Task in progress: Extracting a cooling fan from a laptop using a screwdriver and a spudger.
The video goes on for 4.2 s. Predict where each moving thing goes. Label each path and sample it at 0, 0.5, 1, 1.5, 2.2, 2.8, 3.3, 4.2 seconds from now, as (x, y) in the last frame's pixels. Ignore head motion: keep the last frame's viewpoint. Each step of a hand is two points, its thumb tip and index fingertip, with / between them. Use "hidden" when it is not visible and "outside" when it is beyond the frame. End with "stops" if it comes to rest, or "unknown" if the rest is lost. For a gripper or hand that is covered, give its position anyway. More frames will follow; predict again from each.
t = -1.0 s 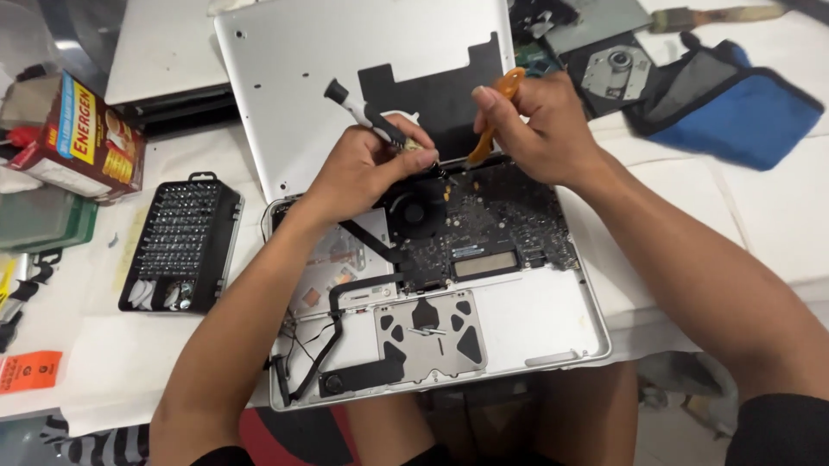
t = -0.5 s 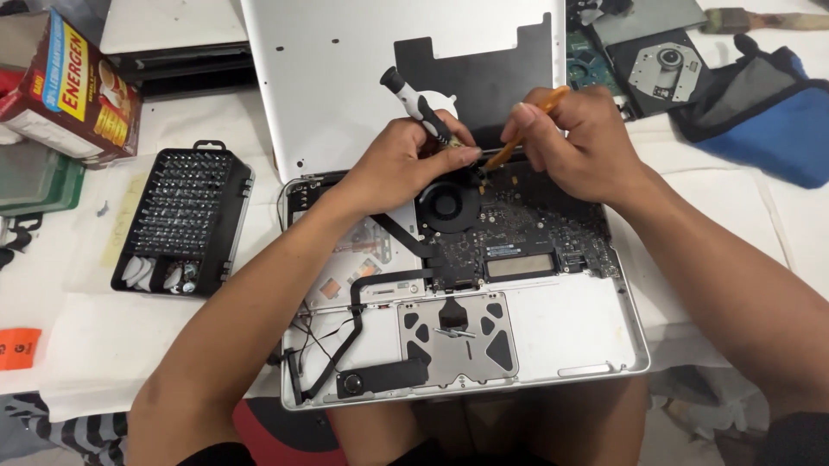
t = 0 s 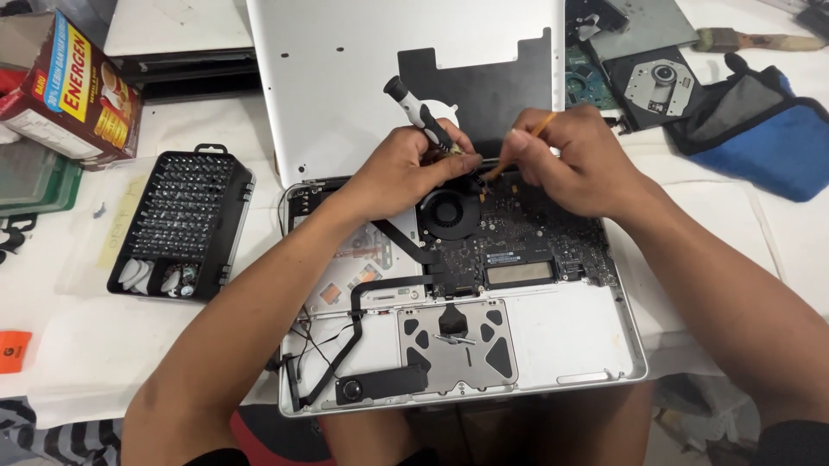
right hand: (513, 131)/(507, 168) (516, 129)/(505, 168) (517, 128)/(508, 173) (514, 131)/(506, 172) (504, 132)/(500, 160) (506, 128)/(502, 147) (508, 129)/(511, 158) (507, 131)/(511, 164)

